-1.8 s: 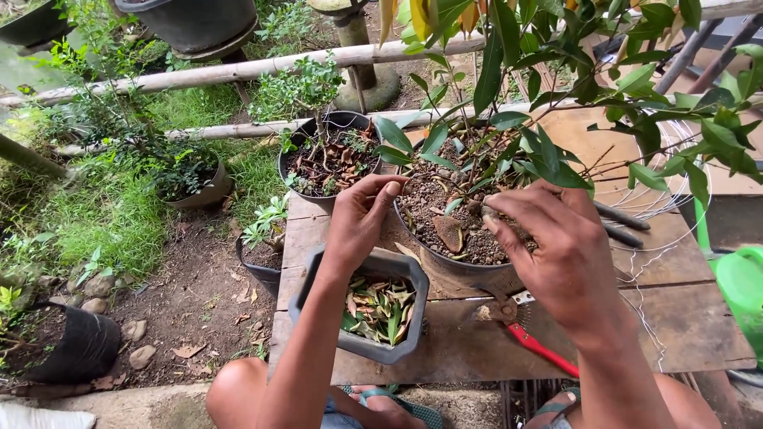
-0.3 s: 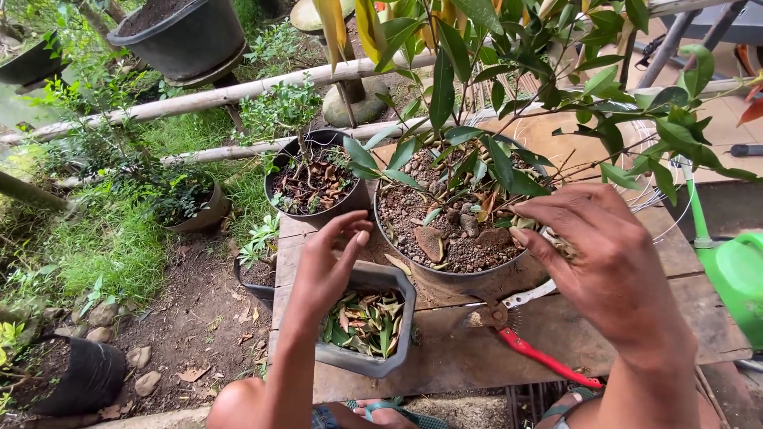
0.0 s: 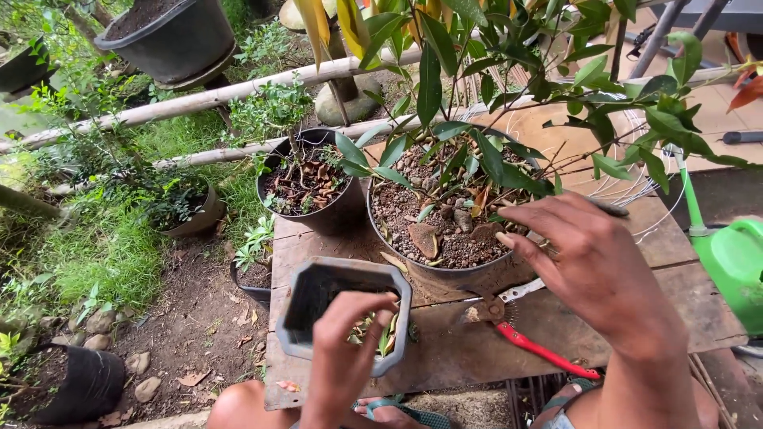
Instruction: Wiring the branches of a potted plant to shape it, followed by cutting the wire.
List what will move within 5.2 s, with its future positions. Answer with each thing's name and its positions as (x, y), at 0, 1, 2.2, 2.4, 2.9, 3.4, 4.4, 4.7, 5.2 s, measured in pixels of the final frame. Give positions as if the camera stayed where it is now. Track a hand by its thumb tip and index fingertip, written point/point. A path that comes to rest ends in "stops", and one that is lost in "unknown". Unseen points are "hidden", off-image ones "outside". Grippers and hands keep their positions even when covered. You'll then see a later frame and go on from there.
left hand: (390, 312)/(394, 300) outside/(463, 426) (431, 196)/(429, 193) (438, 198)/(431, 191) (436, 191)/(431, 189) stops
right hand: (506, 246)/(500, 208) (457, 209)/(452, 165) (460, 195)/(448, 166) (459, 197)/(451, 173) (470, 190)/(471, 186) (453, 187)/(456, 180) (460, 182)/(464, 170) (447, 192)/(458, 174) (460, 189)/(455, 173)

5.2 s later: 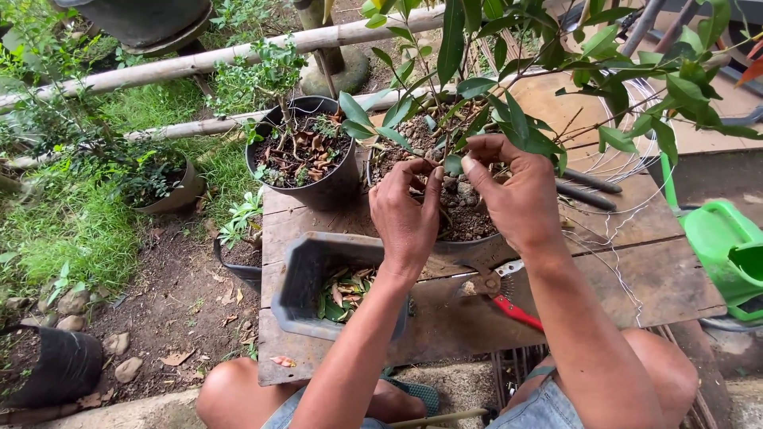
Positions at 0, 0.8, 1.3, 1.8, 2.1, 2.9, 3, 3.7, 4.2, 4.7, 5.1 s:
left hand: (439, 167)/(432, 168) (440, 170)/(436, 165) (427, 170)/(425, 168) (433, 174)/(419, 164) (430, 174)/(416, 165) (431, 172)/(420, 166) (432, 172)/(422, 166) (433, 171)/(420, 168) (436, 174)/(423, 158) (438, 213)/(427, 202) (431, 193)/(430, 188)
right hand: (467, 163)/(463, 147) (525, 173)/(552, 128) (448, 180)/(449, 162) (447, 175)/(448, 170) (443, 180)/(443, 180) (445, 186)/(436, 185) (443, 192)/(435, 190) (438, 183)/(436, 182) (443, 177)/(443, 177) (442, 173)/(448, 178) (447, 172)/(452, 181)

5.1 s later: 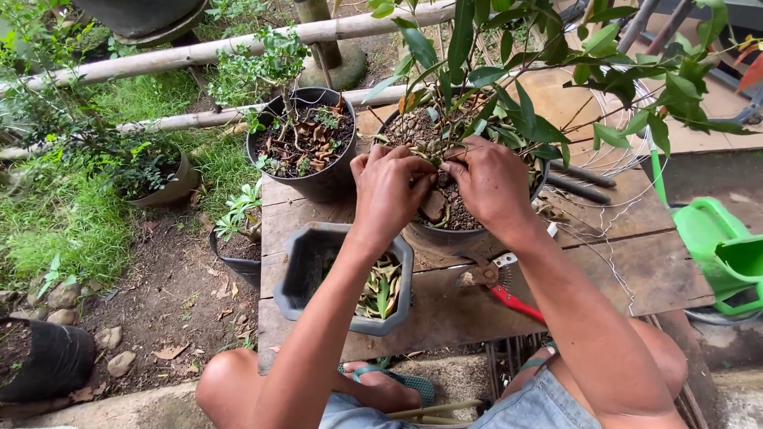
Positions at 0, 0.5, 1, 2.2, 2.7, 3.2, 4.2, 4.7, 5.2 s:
left hand: (434, 182)/(433, 177) (425, 179)/(425, 170) (428, 175)/(426, 169) (406, 137)/(384, 91) (408, 165)/(403, 166) (404, 166)/(393, 154) (393, 149)/(379, 128) (369, 279)/(327, 246) (462, 372)/(460, 366)
right hand: (449, 162)/(454, 171) (441, 159)/(446, 167) (442, 165)/(447, 168) (422, 148)/(427, 130) (427, 151)/(419, 148) (420, 153)/(417, 137) (503, 200)/(500, 179) (555, 205)/(541, 209) (544, 193)/(542, 199)

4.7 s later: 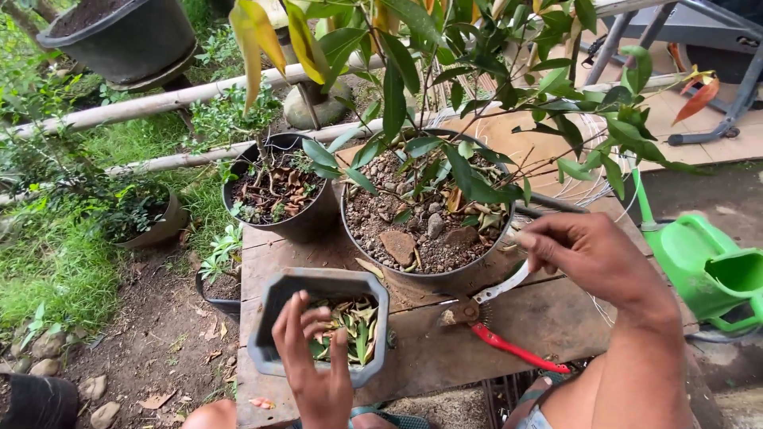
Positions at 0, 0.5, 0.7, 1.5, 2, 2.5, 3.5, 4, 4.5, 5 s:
short piece of thin silver wire: hidden hidden hidden hidden hidden (590, 213) (512, 291) (475, 294) (461, 288) (468, 278)
left hand: (339, 330)/(294, 298) (439, 425)/(438, 418) (389, 406)/(395, 408) (445, 408)/(448, 406) (451, 421)/(453, 422) (500, 381)/(503, 383) (510, 319)/(507, 287) (447, 320)/(467, 314) (439, 310)/(461, 301) (463, 291)/(465, 291)
right hand: (521, 245)/(509, 248) (511, 231)/(511, 237) (505, 232)/(515, 247) (553, 273)/(557, 258) (557, 234)/(563, 237) (592, 198)/(588, 210) (532, 286)/(524, 287) (489, 284)/(479, 270) (470, 278)/(467, 267) (469, 272)/(469, 261)

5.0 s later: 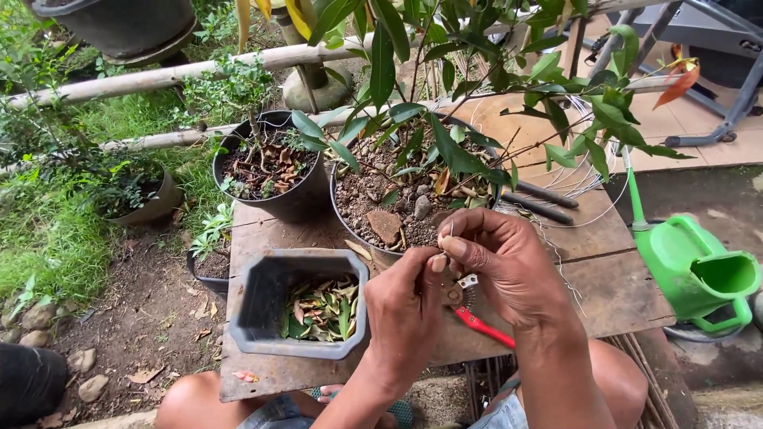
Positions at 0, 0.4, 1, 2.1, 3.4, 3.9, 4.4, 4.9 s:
short piece of thin silver wire: (446, 250) (432, 250) (431, 244) (439, 263) (431, 250) (434, 257) (410, 213) (423, 222)
left hand: (439, 261)/(442, 263) (434, 256)/(444, 287) (426, 248)/(450, 263) (429, 261)/(454, 271) (431, 254)/(449, 275) (432, 264)/(452, 270) (411, 219)/(427, 250) (424, 226)/(445, 254)
right hand: (447, 245)/(448, 236) (434, 244)/(439, 232) (436, 238)/(437, 230) (444, 242)/(445, 231) (434, 246)/(435, 233) (437, 250)/(437, 233) (415, 207)/(417, 216) (422, 209)/(426, 220)

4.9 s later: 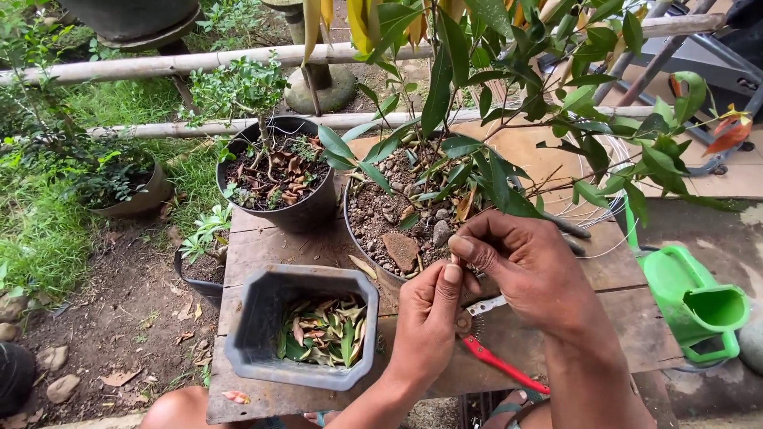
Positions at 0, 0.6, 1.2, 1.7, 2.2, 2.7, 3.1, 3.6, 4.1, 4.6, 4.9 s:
short piece of thin silver wire: (453, 260) (444, 258) (452, 267) (449, 253) (451, 251) (459, 260) (453, 260) (463, 272) (459, 279) (459, 279) (451, 272)
left hand: (455, 265)/(474, 296) (442, 266)/(465, 291) (459, 273)/(482, 279) (450, 261)/(469, 286) (452, 259)/(459, 269) (456, 272)/(467, 277) (454, 267)/(469, 296) (460, 281)/(464, 309) (454, 286)/(456, 310) (462, 289)/(457, 313) (446, 281)/(453, 299)
right hand: (453, 246)/(456, 257) (449, 245)/(446, 233) (447, 256)/(445, 252) (452, 246)/(448, 237) (458, 248)/(458, 231) (465, 250)/(461, 236) (461, 249)/(457, 240) (471, 259)/(466, 253) (465, 256)/(456, 261) (462, 247)/(459, 252) (462, 256)/(456, 242)

